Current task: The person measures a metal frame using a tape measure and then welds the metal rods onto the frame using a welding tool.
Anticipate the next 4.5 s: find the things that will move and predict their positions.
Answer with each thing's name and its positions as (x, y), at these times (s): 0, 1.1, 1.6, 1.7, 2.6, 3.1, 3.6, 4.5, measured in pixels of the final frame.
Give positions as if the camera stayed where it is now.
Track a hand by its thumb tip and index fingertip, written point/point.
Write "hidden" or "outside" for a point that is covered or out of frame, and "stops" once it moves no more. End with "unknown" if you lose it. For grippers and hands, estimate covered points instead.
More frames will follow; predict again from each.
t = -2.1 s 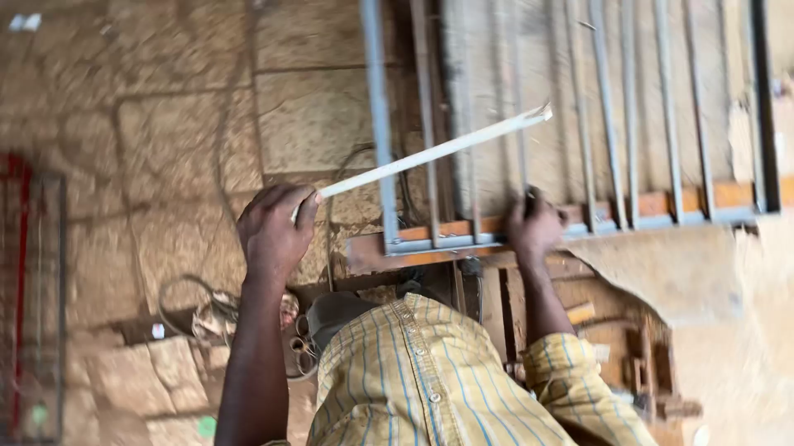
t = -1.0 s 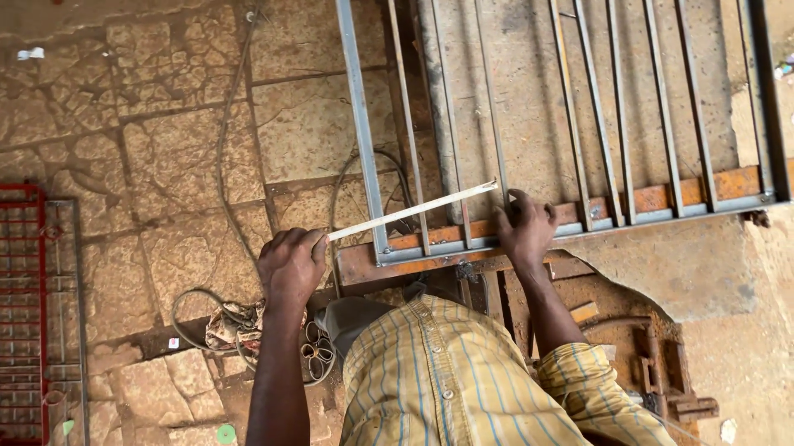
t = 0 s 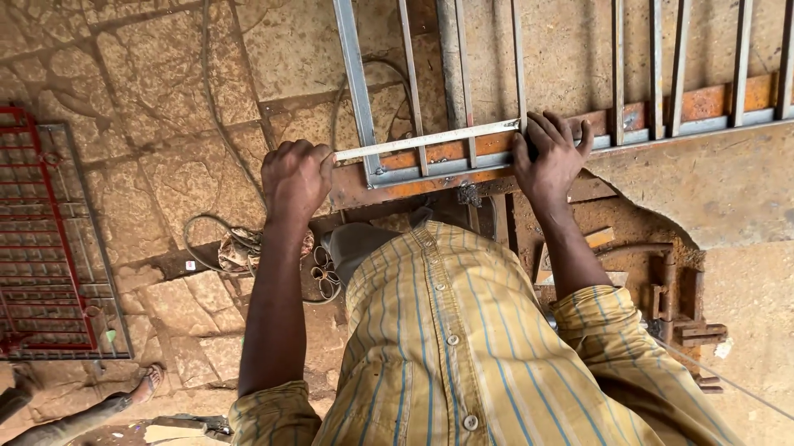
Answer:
green and white tape measure: (416, 141) (414, 144) (407, 143) (407, 139) (426, 138) (449, 125) (454, 130) (464, 117)
thin metal rod: (519, 68) (524, 76) (530, 8) stops
thin metal rod: (618, 72) (618, 72) (630, 5) outside outside outside (637, 5) (660, 12)
left hand: (326, 156)/(325, 153) (328, 159)/(323, 153) (324, 157)/(322, 156) (321, 157)/(320, 154) (340, 158)/(336, 153) (358, 137)/(357, 136) (364, 146)/(362, 139) (373, 122)/(371, 122)
right hand: (522, 132)/(528, 123) (510, 136)/(530, 119) (608, 110)/(616, 106) (609, 107)/(616, 105) (585, 104)/(610, 95) (586, 113)/(599, 101) (579, 117)/(589, 107) (571, 119)/(579, 114)

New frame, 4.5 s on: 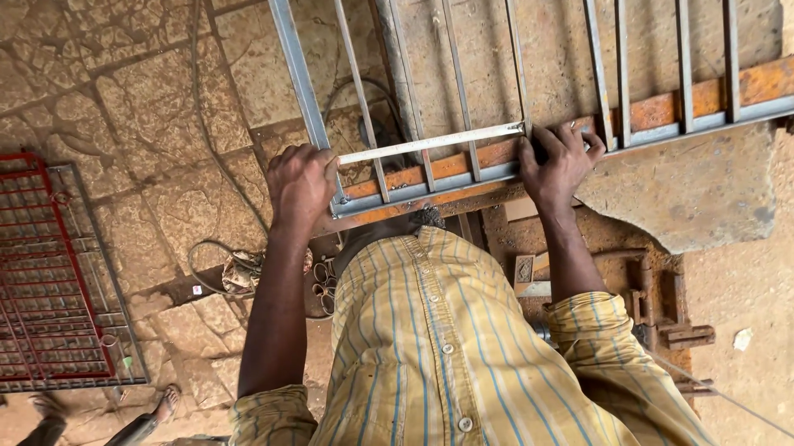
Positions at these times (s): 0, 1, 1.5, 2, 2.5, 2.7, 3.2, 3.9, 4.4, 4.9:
green and white tape measure: (418, 145) (413, 147) (412, 145) (415, 139) (427, 131) (444, 129) (460, 128) (463, 130) (471, 128) (493, 123)
thin metal rod: (520, 74) (514, 80) (523, 20) stops
thin metal rod: (599, 74) (599, 74) (594, 30) outside outside (578, 12) (571, 34) (575, 48) (576, 20) (576, 20)
thin metal rod: (623, 73) (623, 73) (623, 73) (623, 73) (623, 73) (623, 73) (623, 73) (623, 73) outside outside
left hand: (330, 157)/(329, 157) (324, 158)/(324, 155) (322, 161)/(322, 163) (328, 158)/(327, 158) (341, 144)/(339, 146) (359, 149)/(358, 136) (370, 147)/(373, 137) (372, 152)/(371, 141) (381, 137)/(378, 139) (401, 134)/(399, 126)
right hand: (525, 137)/(533, 132) (518, 140)/(529, 134) (599, 117)/(607, 111) (591, 110)/(595, 109) (583, 120)/(593, 113) (583, 121)/(591, 113) (568, 121)/(577, 115) (568, 123)/(578, 114) (614, 116)/(625, 109) (614, 112)/(631, 101)

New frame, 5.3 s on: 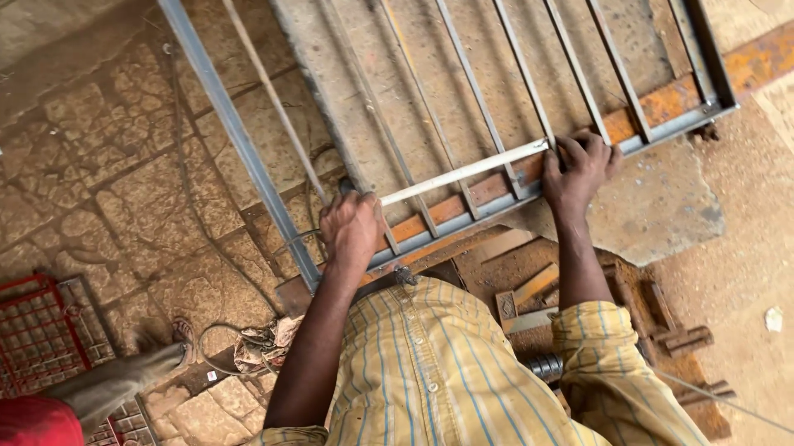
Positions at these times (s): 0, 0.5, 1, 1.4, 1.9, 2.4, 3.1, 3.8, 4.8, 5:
green and white tape measure: (452, 176) (455, 175) (456, 178) (463, 153) (487, 146) (490, 147) (490, 143) stops
thin metal rod: (526, 77) (541, 82) (540, 81) (549, 67) stops
thin metal rod: (578, 72) (578, 72) (578, 72) (601, 51) (605, 36) (602, 56) (592, 40) (587, 30) (603, 60) (601, 62)
left hand: (377, 206)/(369, 194) (376, 209)/(373, 195) (375, 203)/(371, 197) (380, 181)/(376, 176) (407, 169)/(400, 167) (409, 174)/(404, 168) (410, 171)/(402, 169) (410, 177)/(402, 176) (417, 168)/(413, 158) (415, 168)/(409, 159)
right hand: (552, 151)/(557, 142) (551, 147)/(557, 140) (551, 148)/(556, 141) (594, 133)/(606, 119) (593, 127)/(603, 118) (594, 126)/(603, 120) (598, 120)/(605, 118) (609, 122)/(610, 111) (603, 123)/(611, 114) (601, 123)/(608, 115)

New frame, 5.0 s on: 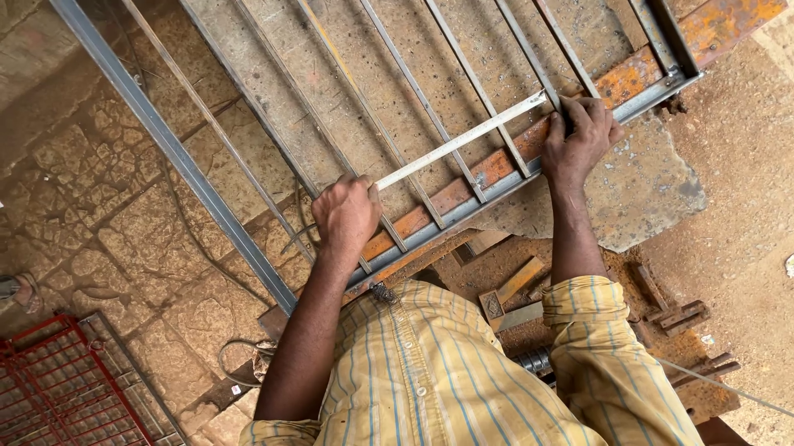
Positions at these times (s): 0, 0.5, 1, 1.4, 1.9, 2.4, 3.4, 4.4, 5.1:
green and white tape measure: (449, 147) (447, 149) (443, 146) (454, 120) (465, 118) (473, 116) (480, 109) (523, 67) (518, 57)
thin metal rod: (531, 58) (526, 61) (522, 53) (510, 39) stops
thin metal rod: (568, 51) (568, 51) (568, 51) (562, 24) outside outside (614, 5) (636, 9) (596, 12)
left hand: (370, 185)/(364, 177) (367, 191)/(359, 181) (363, 192)/(356, 183) (370, 165)/(362, 155) (379, 159)/(372, 149) (386, 157)/(375, 154) (399, 151)/(390, 145) (426, 104)/(420, 112) (431, 117)/(409, 105)
right hand: (556, 111)/(561, 101) (550, 114)/(556, 104) (557, 113)/(568, 100) (582, 87)/(591, 86) (575, 87)/(590, 82) (587, 86)/(595, 76) (596, 80)/(600, 72) (613, 76)/(616, 62) (609, 71)/(615, 65)

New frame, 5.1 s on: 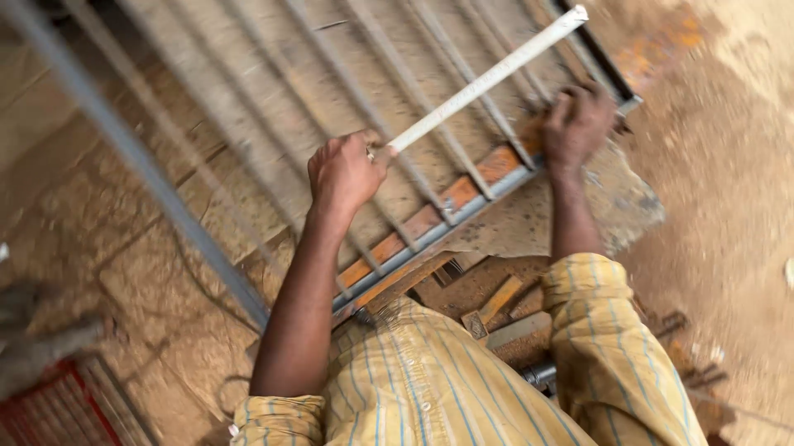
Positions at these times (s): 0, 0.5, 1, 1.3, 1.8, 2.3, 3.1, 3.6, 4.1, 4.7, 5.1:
green and white tape measure: (469, 93) (170, 371) (161, 421) (116, 434) (43, 418) (88, 425) (87, 268) outside outside outside outside
thin metal rod: (184, 146) (184, 146) (184, 146) (184, 146) (184, 146) (184, 146) (184, 146) (184, 146) (184, 146) (203, 110) (210, 115)
thin metal rod: (515, 56) outside stops
left hand: (395, 149)/(376, 139) (178, 353)/(172, 337) (117, 415)/(141, 395) (74, 435)/(100, 412) outside/(20, 404) (40, 419)/(72, 399) (40, 267)/(21, 251) outside outside outside outside

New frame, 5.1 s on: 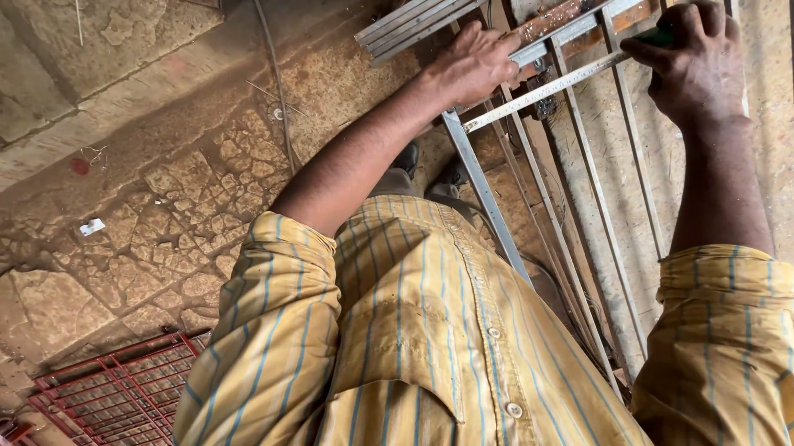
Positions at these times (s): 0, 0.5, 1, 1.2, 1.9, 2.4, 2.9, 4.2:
green and white tape measure: (608, 62) (623, 66) (781, 66) (727, 273) (684, 347) (691, 350) (720, 361) (701, 389)
thin metal rod: (561, 238) (569, 244) (583, 229) (560, 263) (529, 256) (529, 257) (531, 261) (559, 308)
left hand: (502, 68)/(502, 76) (517, 73)/(516, 80) (413, 121)/(425, 108) (461, 83)/(468, 75) (484, 74)/(498, 67) (483, 75)/(491, 65) (476, 69)/(485, 62) (535, 312)/(550, 276)
right hand: (663, 58)/(634, 53) (686, 60)/(661, 52) outside (747, 297)/(739, 297) (691, 369)/(676, 365) (699, 382)/(678, 375) (731, 392)/(718, 391) (721, 436)/outside

